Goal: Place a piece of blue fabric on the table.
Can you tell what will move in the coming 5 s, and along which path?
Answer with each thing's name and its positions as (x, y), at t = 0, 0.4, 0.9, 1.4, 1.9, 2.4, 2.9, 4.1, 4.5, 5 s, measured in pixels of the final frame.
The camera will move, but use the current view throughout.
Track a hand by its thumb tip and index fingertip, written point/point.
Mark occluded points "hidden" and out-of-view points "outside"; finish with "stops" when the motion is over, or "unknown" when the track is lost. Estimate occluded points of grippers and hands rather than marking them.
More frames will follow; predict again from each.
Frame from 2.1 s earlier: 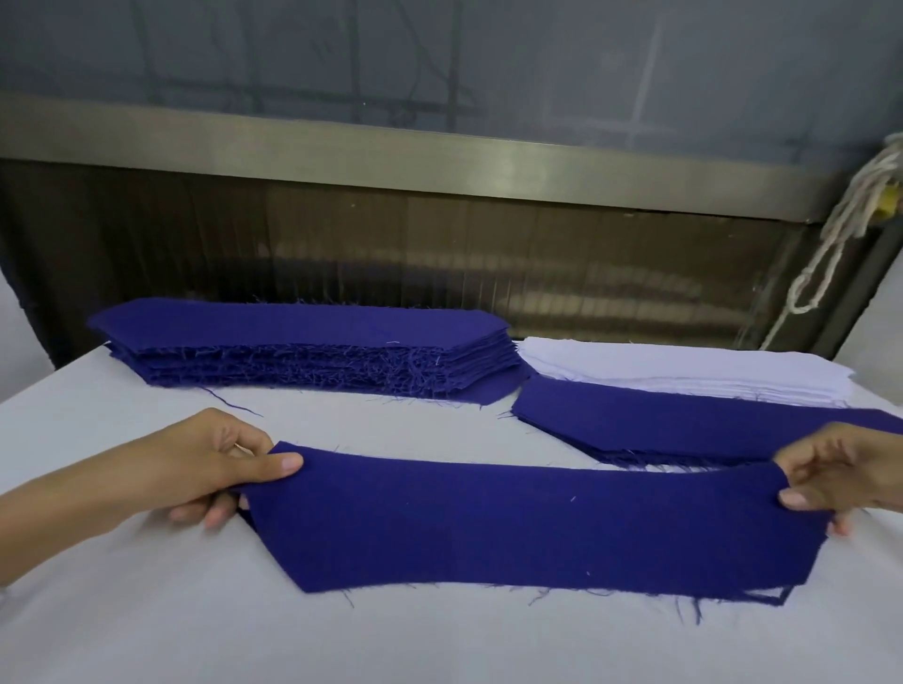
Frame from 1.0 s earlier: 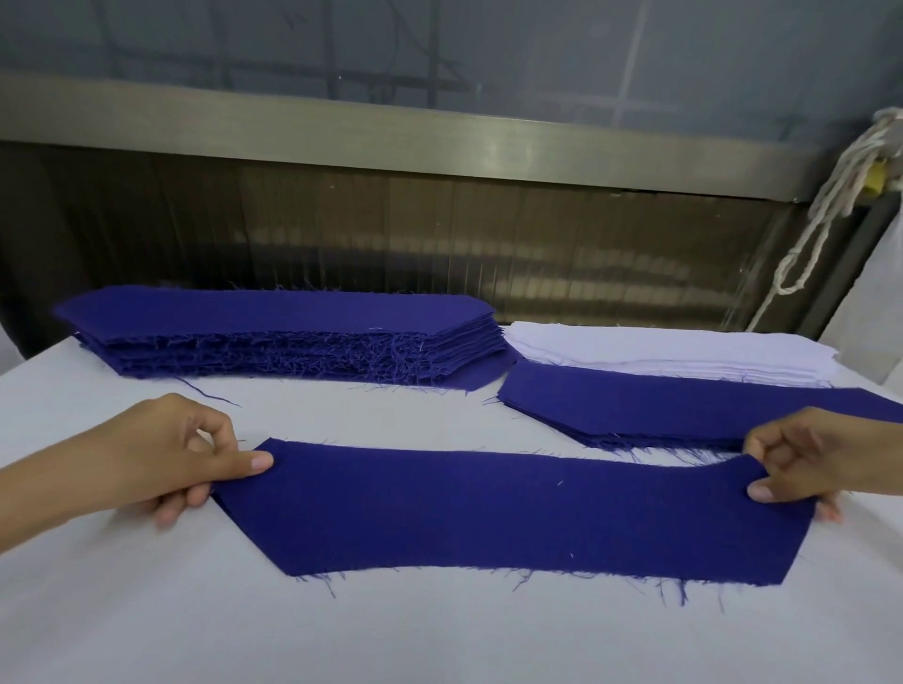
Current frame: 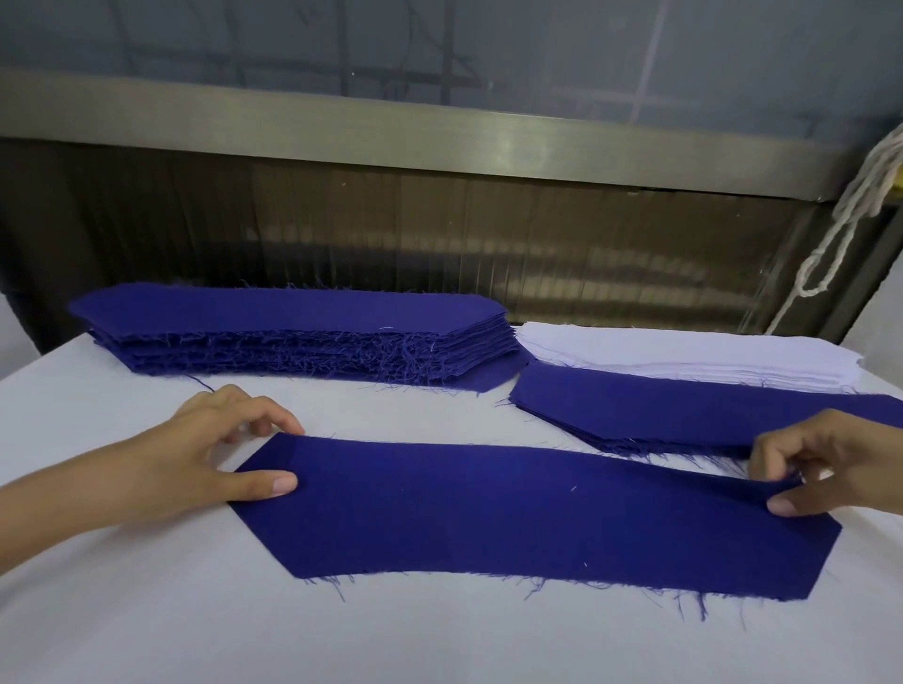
blue fabric piece: (531, 513) (530, 515) (522, 457) (657, 375) (698, 408) (699, 403) (694, 415) (736, 409) stops
blue fabric piece: (289, 309) (289, 309) (289, 309) (289, 309) (289, 309) (289, 309) (289, 309) (289, 309) (318, 311) (317, 312)
left hand: (283, 486)/(311, 420) (294, 481)/(292, 466) (300, 438)/(314, 423) (489, 355)/(478, 382) (555, 376)/(543, 393) (549, 371)/(535, 385) (543, 391)/(522, 406) (315, 299)/(314, 294) (222, 298)/(227, 293) (228, 300)/(240, 287)
right hand: (759, 495)/(764, 485) (755, 496)/(733, 481) (765, 432)/(732, 420) (885, 350)/(892, 350) outside outside outside (581, 313)/(569, 313) (464, 293)/(470, 289) (449, 292)/(450, 296)

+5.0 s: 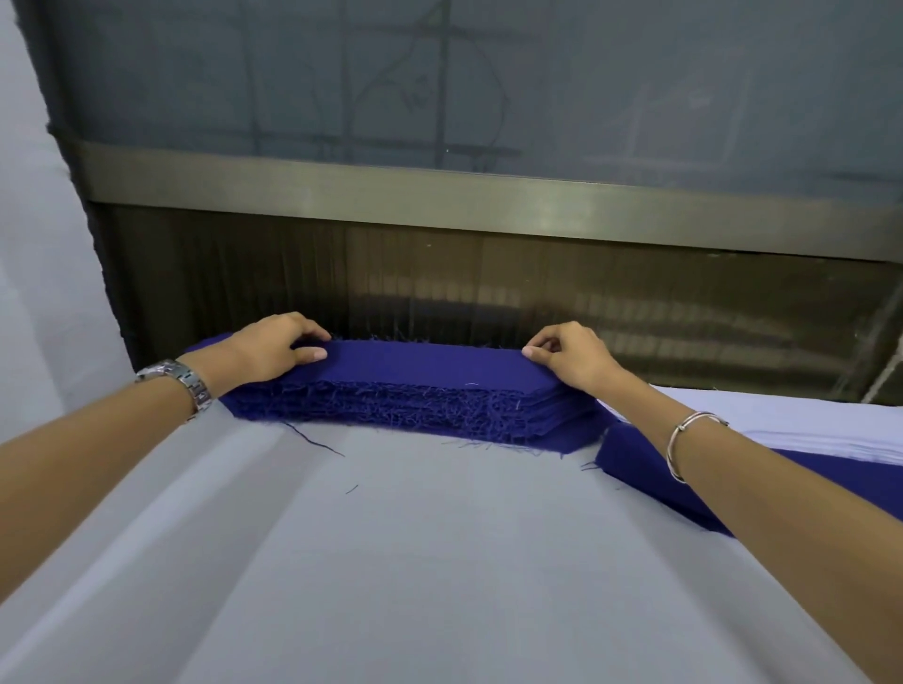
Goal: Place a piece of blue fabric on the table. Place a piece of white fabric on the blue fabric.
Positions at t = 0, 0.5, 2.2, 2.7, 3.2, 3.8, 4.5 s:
blue fabric piece: (395, 362) (398, 362) (440, 334) (605, 525) (653, 629) (647, 619) (615, 630)
left hand: (320, 351)/(328, 337) (320, 353)/(329, 340) (293, 292)/(301, 296) (407, 461)/(403, 479) (429, 541)/(393, 562) (426, 543)/(339, 527) (565, 430)/(543, 428)
right hand: (524, 347)/(524, 350) (537, 345)/(538, 331) (659, 309)/(656, 307) (871, 519)/(858, 520) (824, 470)/(820, 484) outside outside

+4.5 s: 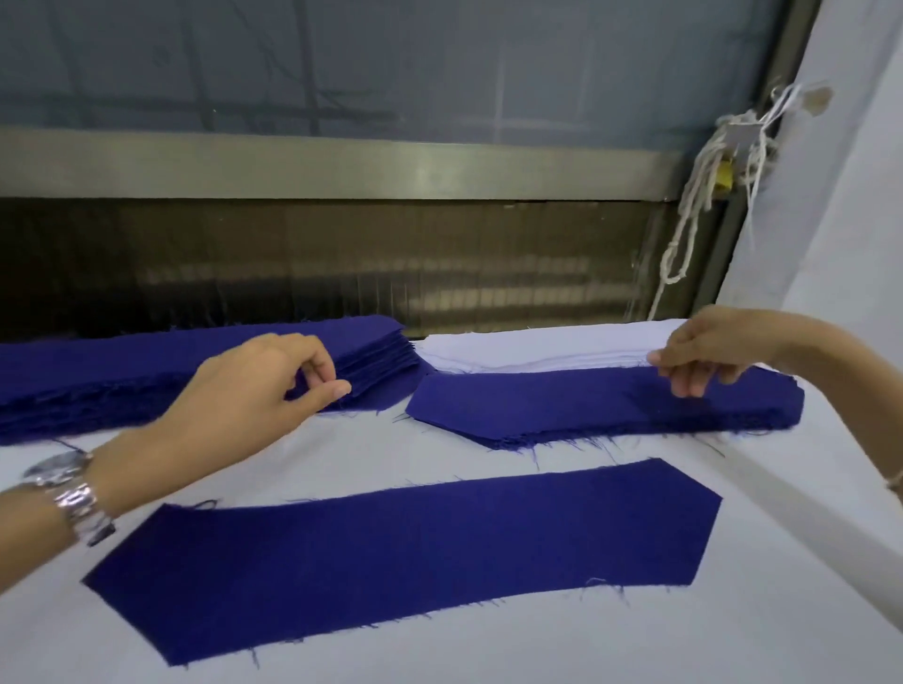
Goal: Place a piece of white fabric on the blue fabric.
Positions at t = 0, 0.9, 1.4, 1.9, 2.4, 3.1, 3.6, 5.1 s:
white fabric piece: (557, 343) (566, 344) (565, 343) (576, 337) (572, 317) (451, 439) (430, 537) (432, 539)
left hand: (351, 386)/(333, 388) (463, 337)/(452, 339) (464, 341)/(448, 325) (463, 342)/(470, 329) (445, 297)/(440, 304) (247, 431)/(241, 447) (184, 536)/(157, 560) (164, 483)/(96, 516)
right hand: (648, 361)/(672, 383) (696, 322)/(703, 331) (703, 318)/(705, 307) (722, 314)/(731, 309) (733, 307)/(742, 294) (672, 400)/(687, 408) (670, 478)/(696, 474) (675, 487)/(696, 472)

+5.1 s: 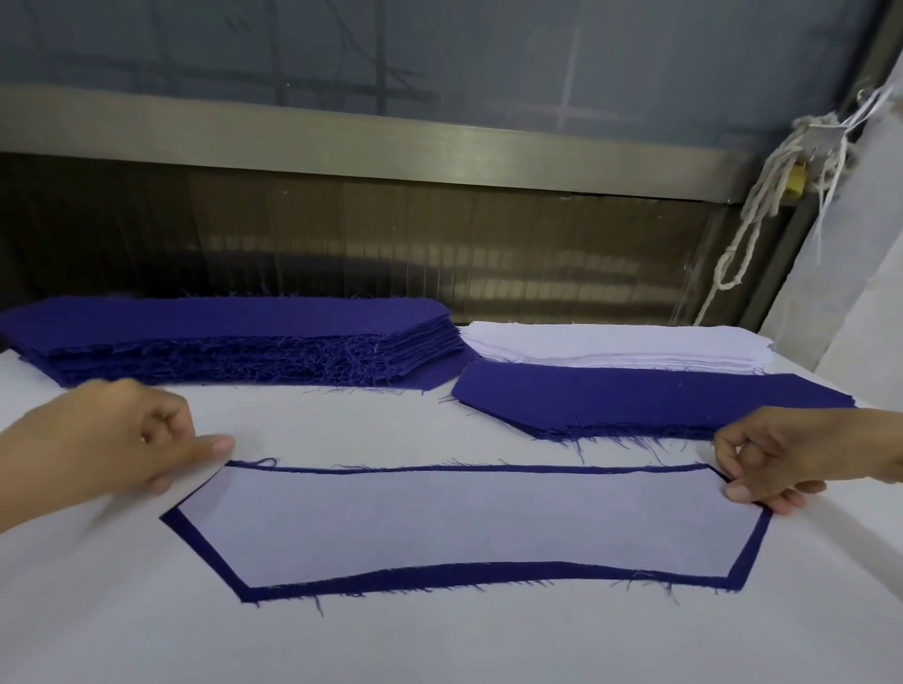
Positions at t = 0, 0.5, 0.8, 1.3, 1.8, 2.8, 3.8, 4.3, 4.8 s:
white fabric piece: (477, 518) (550, 466) stops
white fabric piece: (615, 341) (615, 341) (615, 341) (618, 329) (619, 333) (624, 330) (617, 311) (513, 426) (478, 517)
left hand: (230, 438)/(167, 463) (435, 335)/(438, 335) (500, 314)/(498, 304) (504, 320)/(494, 322) (503, 322)/(496, 318) (503, 321)/(506, 311) (447, 270)/(439, 295) (296, 393)/(283, 422) (223, 495)/(165, 522)
right hand: (720, 493)/(742, 482) (699, 356)/(698, 370) (717, 329)/(716, 340) (760, 330)/(759, 344) (761, 331)/(758, 322) (770, 333)/(783, 334) (803, 319)/(802, 321) (750, 423)/(771, 434) (739, 499)/(756, 494)

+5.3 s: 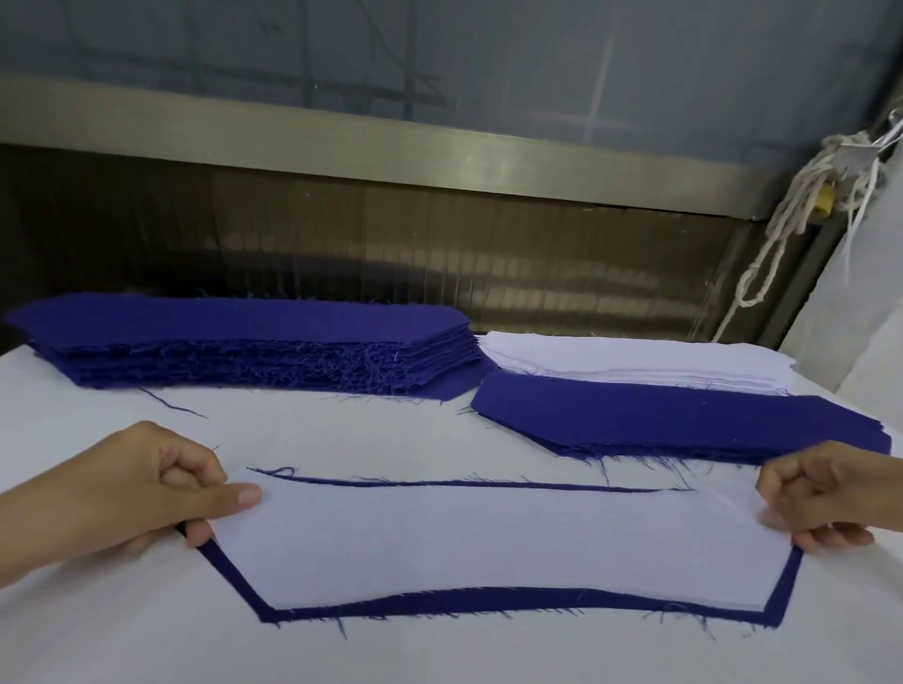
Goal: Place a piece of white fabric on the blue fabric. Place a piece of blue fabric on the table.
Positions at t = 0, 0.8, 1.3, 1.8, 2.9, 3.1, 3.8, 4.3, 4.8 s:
blue fabric piece: (243, 319) (243, 319) (243, 319) (275, 319) (286, 321) (288, 318) (287, 307) (341, 294) (488, 451)
left hand: (256, 491)/(217, 519) (232, 484)/(186, 504) (166, 343)/(167, 345) (175, 301)/(172, 288) (211, 315)/(212, 300) (212, 315)/(213, 297) (185, 297)/(183, 279) (144, 268)/(151, 266) (257, 412)/(264, 416)
right hand: (757, 524)/(774, 519) (760, 530)/(787, 516) (654, 430)/(652, 446) (463, 312)/(463, 316) (449, 296)/(448, 281) (449, 292)/(448, 291) (455, 282)/(453, 283) (564, 261)/(561, 257) (718, 438)/(717, 437)

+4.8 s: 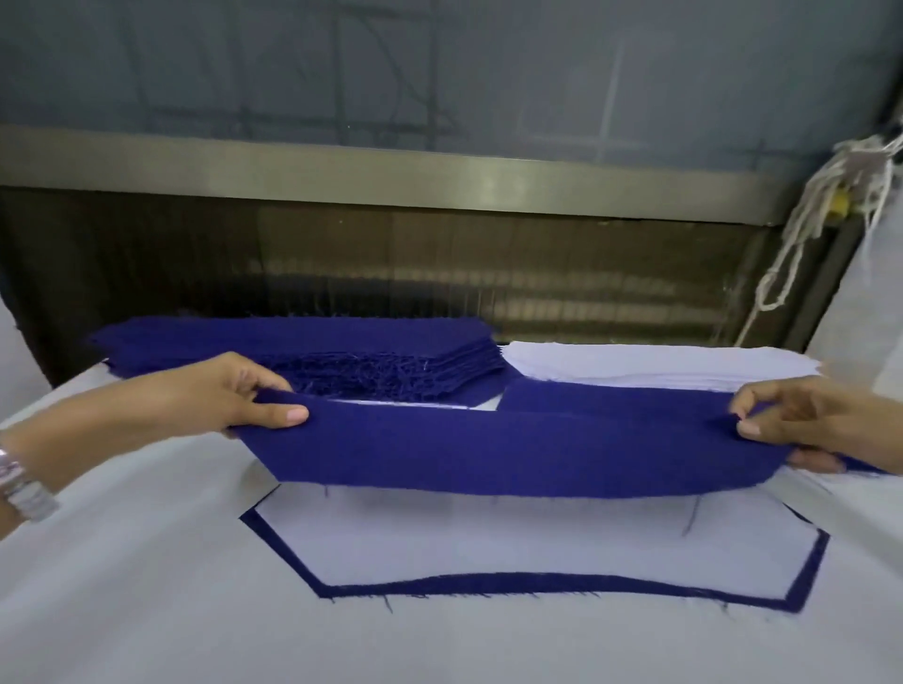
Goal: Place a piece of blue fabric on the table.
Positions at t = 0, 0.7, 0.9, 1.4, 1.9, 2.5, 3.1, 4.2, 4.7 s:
blue fabric piece: (515, 451) (534, 537) (532, 540) (534, 539) (528, 540) (532, 540) (527, 541) (534, 498) (652, 379)
left hand: (307, 416)/(310, 422) (301, 487)/(243, 494) (297, 498)/(229, 493) (310, 494)/(239, 505) (308, 497)/(240, 506) (311, 530)/(293, 480) (317, 517)/(305, 496) (331, 475)/(342, 452) (486, 355)/(463, 373)
right hand: (738, 436)/(739, 437) (755, 509)/(766, 509) (761, 513)/(771, 513) (740, 496)/(742, 501) (753, 498)/(758, 499) (772, 510)/(787, 502) (769, 514)/(759, 495) (769, 462)/(797, 478) (846, 364)/(858, 376)

